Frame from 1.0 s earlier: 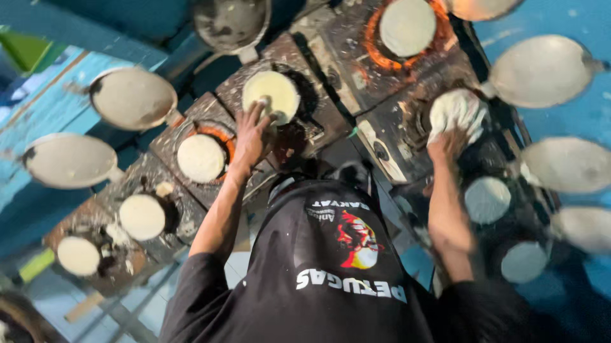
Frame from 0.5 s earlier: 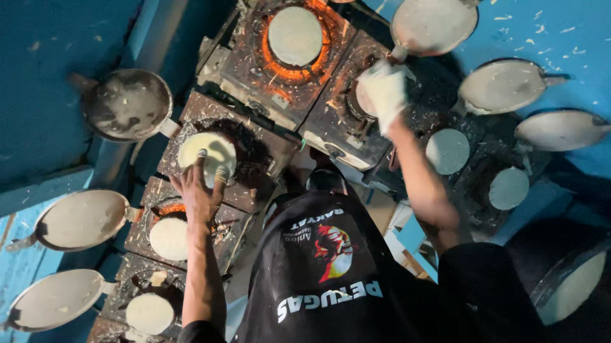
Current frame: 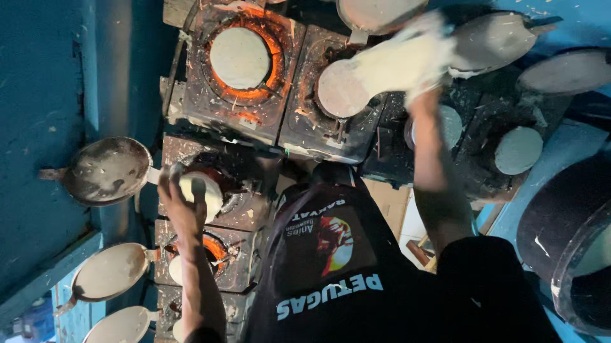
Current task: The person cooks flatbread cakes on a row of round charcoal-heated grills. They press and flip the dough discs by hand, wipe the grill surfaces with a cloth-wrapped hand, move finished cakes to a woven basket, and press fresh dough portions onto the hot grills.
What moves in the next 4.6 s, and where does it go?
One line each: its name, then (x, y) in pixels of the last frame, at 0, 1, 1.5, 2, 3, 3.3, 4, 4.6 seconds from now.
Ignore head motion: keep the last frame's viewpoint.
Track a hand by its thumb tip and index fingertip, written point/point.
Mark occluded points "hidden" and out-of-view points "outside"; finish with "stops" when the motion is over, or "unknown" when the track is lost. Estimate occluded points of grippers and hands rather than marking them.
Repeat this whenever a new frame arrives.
lump of sticky white dough: (406, 63) (331, 110) (228, 42) (236, 25) outside outside (297, 173) (303, 218)
stack of pale yellow flatbreads: (199, 196) (199, 196) (191, 193) (198, 190) (197, 189) (198, 188) (177, 188) (184, 267)
thin round white flatbread: (240, 57) (197, 37) hidden hidden hidden hidden hidden hidden
left hand: (203, 182)/(179, 168) (182, 51)/(176, 36) (209, 209)/(197, 197) (227, 206)/(208, 193) (218, 204)/(204, 192) (231, 205)/(210, 193) (177, 205)/(171, 197) (206, 272)/(191, 271)
right hand: (402, 70)/(404, 58) (319, 101)/(308, 85) (214, 60)/(202, 43) (225, 45)/(231, 28) outside (267, 4)/(283, 0) (294, 142)/(279, 155) (298, 200)/(285, 202)

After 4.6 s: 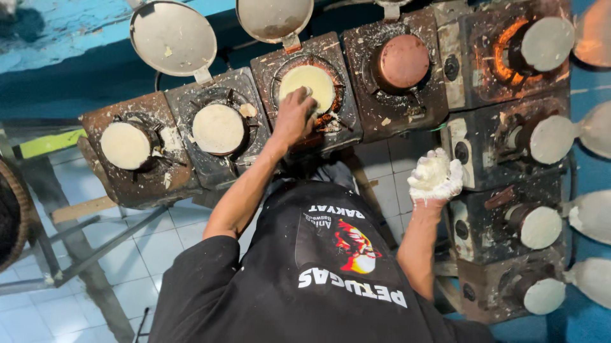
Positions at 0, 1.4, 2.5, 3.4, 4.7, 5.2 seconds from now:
lump of sticky white dough: (434, 175) (440, 161) (376, 77) (433, 83) (415, 143) (419, 161)
stack of pale yellow flatbreads: (307, 90) (310, 92) (307, 91) (304, 93) (301, 92) (271, 70)
left hand: (313, 115)/(314, 98) (320, 125)/(314, 99) (310, 133)/(308, 103) (305, 128)/(303, 104) (289, 114)/(285, 103) (250, 89)/(245, 72)
right hand: (461, 161)/(442, 152) (461, 148)/(442, 137) (374, 80)/(378, 68) (424, 75)/(429, 72) (433, 130)/(416, 122) (433, 149)/(419, 140)

